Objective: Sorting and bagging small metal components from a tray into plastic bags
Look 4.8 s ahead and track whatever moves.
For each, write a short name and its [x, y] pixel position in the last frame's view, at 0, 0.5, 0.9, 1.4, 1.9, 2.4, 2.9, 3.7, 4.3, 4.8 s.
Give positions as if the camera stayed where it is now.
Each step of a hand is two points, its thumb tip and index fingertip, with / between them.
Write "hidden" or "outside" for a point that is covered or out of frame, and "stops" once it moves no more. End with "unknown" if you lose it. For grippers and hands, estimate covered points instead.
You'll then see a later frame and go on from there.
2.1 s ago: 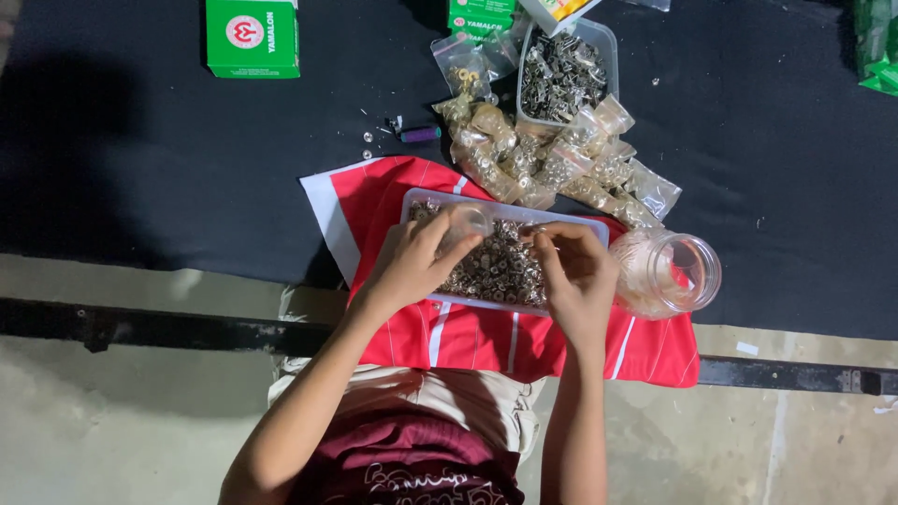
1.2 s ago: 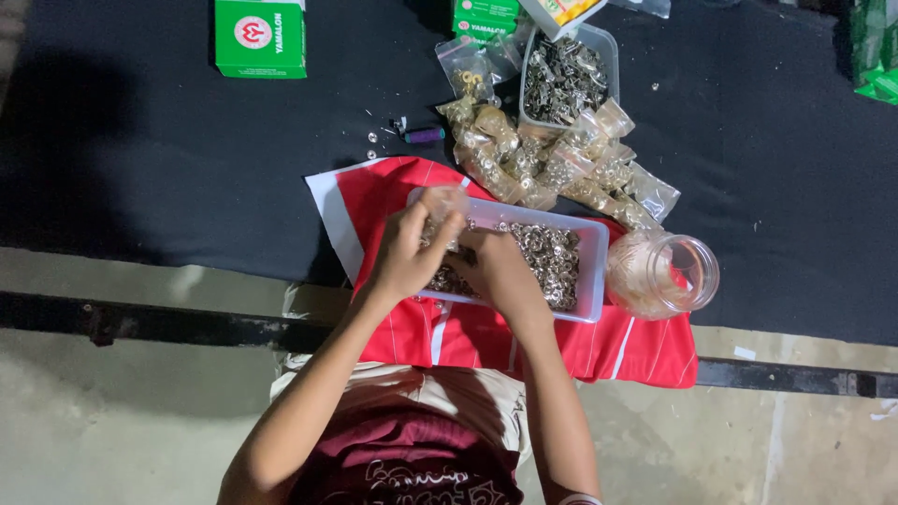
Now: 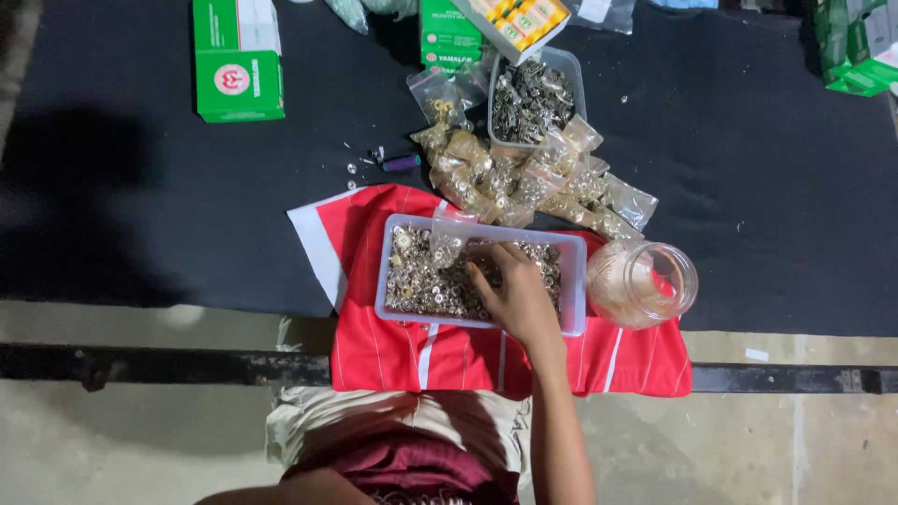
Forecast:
small clear zip bag of metal snaps: [449, 237] [449, 237] [449, 237] [449, 237] [449, 237] [451, 259] [452, 257] [437, 250] [439, 260] [405, 241]
right hand: [468, 266]/[468, 253] [469, 268]/[472, 263] [446, 300]/[462, 258] [472, 283]/[476, 257] [472, 293]/[486, 254] [479, 265]/[476, 242] [485, 260]/[481, 246] [479, 265]/[476, 250] [471, 266]/[468, 256] [433, 294]/[429, 267]

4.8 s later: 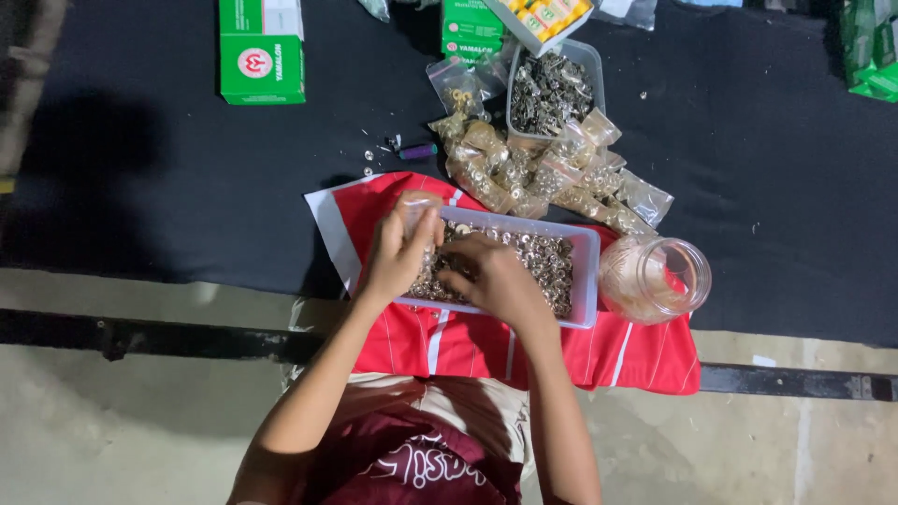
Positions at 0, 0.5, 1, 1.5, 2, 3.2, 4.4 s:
small clear zip bag of metal snaps: [420, 223] [397, 175] [397, 167] [419, 167] [424, 174] [430, 178] [430, 182]
left hand: [432, 212]/[443, 206] [394, 152]/[423, 144] [405, 144]/[406, 142] [405, 141]/[430, 137] [406, 153]/[428, 143] [422, 164]/[435, 164] [427, 170]/[436, 160]
right hand: [445, 276]/[442, 250] [436, 265]/[430, 250] [442, 241]/[429, 232] [436, 266]/[431, 251] [444, 259]/[435, 256] [403, 266]/[404, 252] [471, 217]/[453, 244]

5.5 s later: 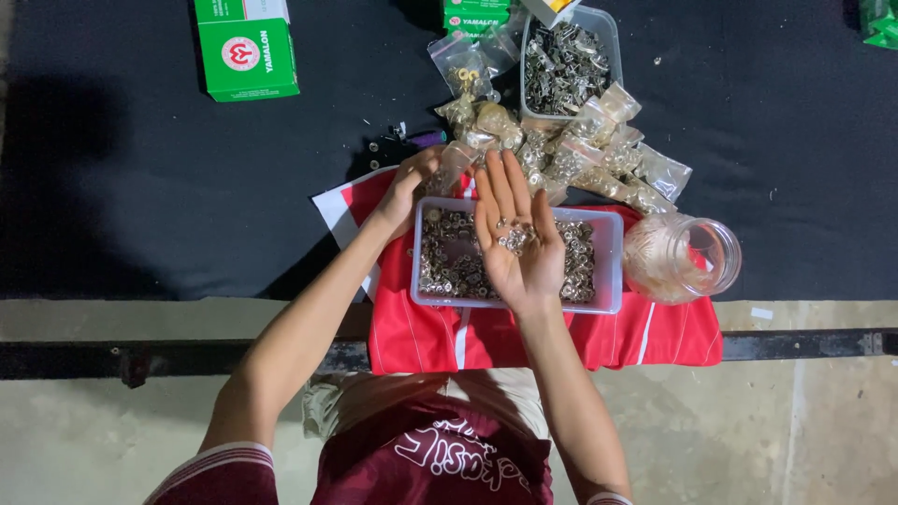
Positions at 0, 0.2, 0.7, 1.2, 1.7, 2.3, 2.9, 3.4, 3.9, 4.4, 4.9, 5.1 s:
small clear zip bag of metal snaps: [449, 168] [450, 168] [444, 169] [445, 169] [428, 162] [450, 247] [449, 233] [457, 245] [427, 203] [464, 224] stops
left hand: [444, 160]/[462, 157] [442, 159]/[461, 156] [446, 153]/[466, 147] [437, 153]/[455, 145] [446, 164]/[448, 155] [502, 248]/[510, 228] [495, 232]/[493, 228] [499, 246]/[505, 237] [453, 204]/[459, 186] [489, 238]/[487, 208] [484, 240]/[460, 239] [485, 237]/[465, 234]
right hand: [540, 190]/[509, 153] [535, 195]/[508, 148] [534, 187]/[513, 149] [564, 187]/[548, 153] [527, 193]/[521, 163] [566, 182]/[499, 141] [551, 182]/[502, 150] [546, 183]/[493, 151] [524, 189]/[517, 241] [533, 206]/[513, 206] [493, 224]/[477, 199] [495, 225]/[482, 194]

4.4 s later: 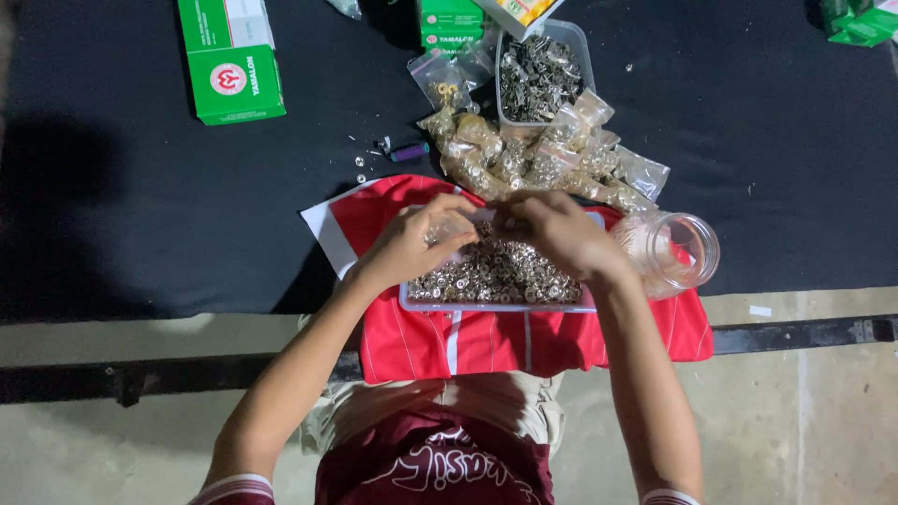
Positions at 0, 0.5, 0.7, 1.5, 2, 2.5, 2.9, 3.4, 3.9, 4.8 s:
small clear zip bag of metal snaps: [448, 229] [449, 231] [452, 233] [358, 172] [408, 174] [417, 176] [422, 177] [412, 175] [411, 181] [408, 198]
left hand: [472, 241]/[469, 212] [469, 245]/[446, 244] [469, 241]/[450, 239] [384, 140]/[370, 139] [401, 156]/[417, 150] [413, 159]/[423, 141] [411, 157]/[428, 145] [399, 163]/[410, 153] [405, 165]/[414, 151] [424, 210]/[424, 169]
right hand: [511, 208]/[493, 209] [473, 226]/[457, 203] [475, 227]/[462, 198] [487, 266]/[520, 233] [426, 281]/[421, 267] [479, 266]/[479, 246] [416, 284]/[420, 233] [492, 281]/[482, 262] [428, 292]/[484, 255] [498, 241]/[493, 229]

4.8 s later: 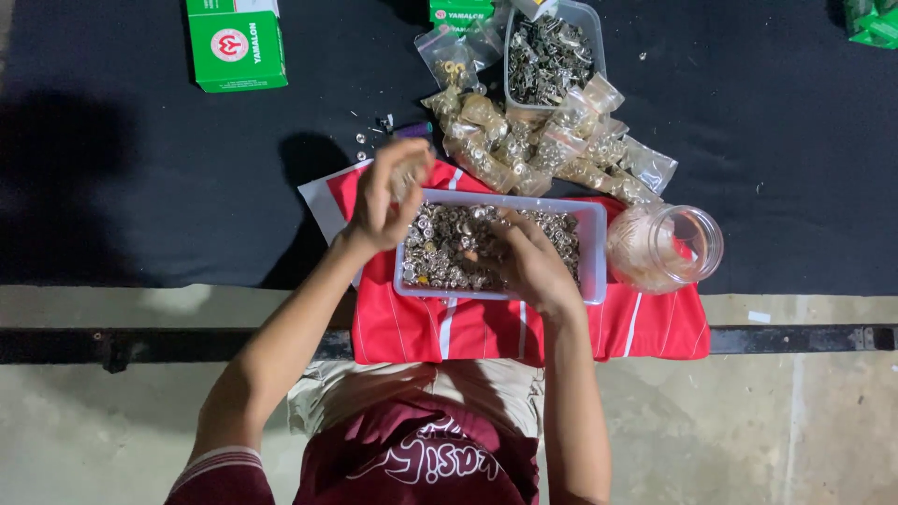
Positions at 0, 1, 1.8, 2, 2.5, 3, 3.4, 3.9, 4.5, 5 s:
small clear zip bag of metal snaps: [406, 177] [454, 217] [453, 225] [457, 228] [457, 227] [456, 228] [457, 225] [457, 217] [439, 202] [439, 203]
handful of silver metal snaps: [487, 233] [508, 221] [507, 226] [507, 230] [505, 228] [505, 230] [514, 234] hidden hidden hidden
left hand: [421, 190]/[423, 148] [476, 234]/[487, 200] [478, 248]/[491, 205] [475, 247]/[489, 207] [469, 245]/[488, 206] [468, 241]/[486, 206] [470, 242]/[485, 206] [479, 231]/[486, 199] [441, 194]/[467, 170] [435, 198]/[464, 171]
right hand: [496, 226]/[492, 214] [504, 233]/[498, 205] [492, 232]/[494, 212] [488, 233]/[493, 210] [500, 236]/[493, 204] [491, 242]/[501, 199] [492, 227]/[505, 211] [517, 223]/[518, 208] [483, 246]/[464, 214] [434, 277]/[465, 235]

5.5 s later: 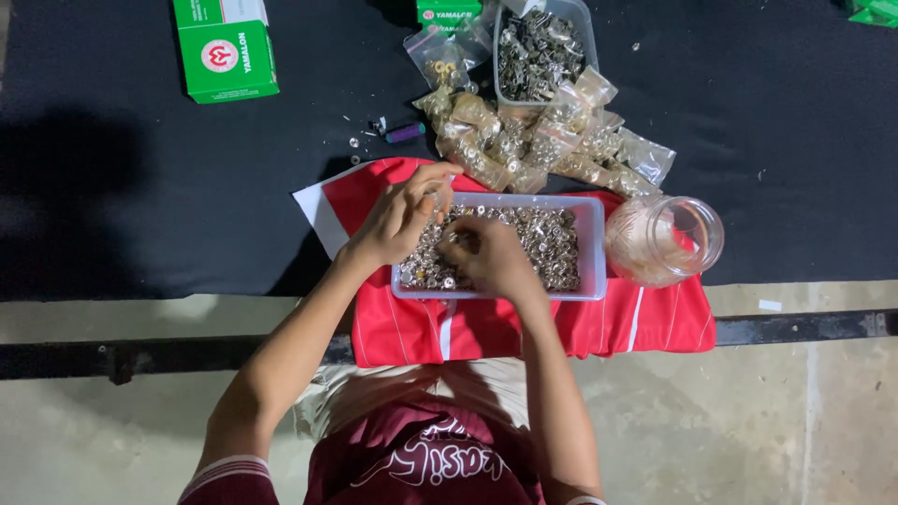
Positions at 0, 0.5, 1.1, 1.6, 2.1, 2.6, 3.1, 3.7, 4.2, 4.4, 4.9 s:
small clear zip bag of metal snaps: [436, 205] [434, 207] [442, 210] [445, 215] [444, 223] [443, 228] [436, 221] [440, 214] [435, 214] [435, 214] [438, 226]
handful of silver metal snaps: hidden [514, 235] [515, 230] [504, 219] [484, 230] [484, 233] [482, 232] [493, 232] stops
left hand: [433, 198]/[460, 171] [449, 208]/[464, 183] [461, 217]/[472, 187] [474, 228]/[474, 197] [475, 226]/[480, 208] [472, 230]/[482, 212] [470, 221]/[477, 214] [473, 217]/[477, 192] [470, 232]/[467, 203] [470, 231]/[469, 202] [471, 234]/[470, 216]
right hand: [442, 253]/[442, 238] [527, 208]/[514, 202] [525, 198]/[518, 182] [524, 185]/[507, 164] [495, 191]/[471, 176] [491, 193]/[474, 202] [490, 194]/[467, 196] [514, 190]/[495, 203] [526, 192]/[508, 208] [526, 190]/[518, 227] [498, 222]/[495, 170]

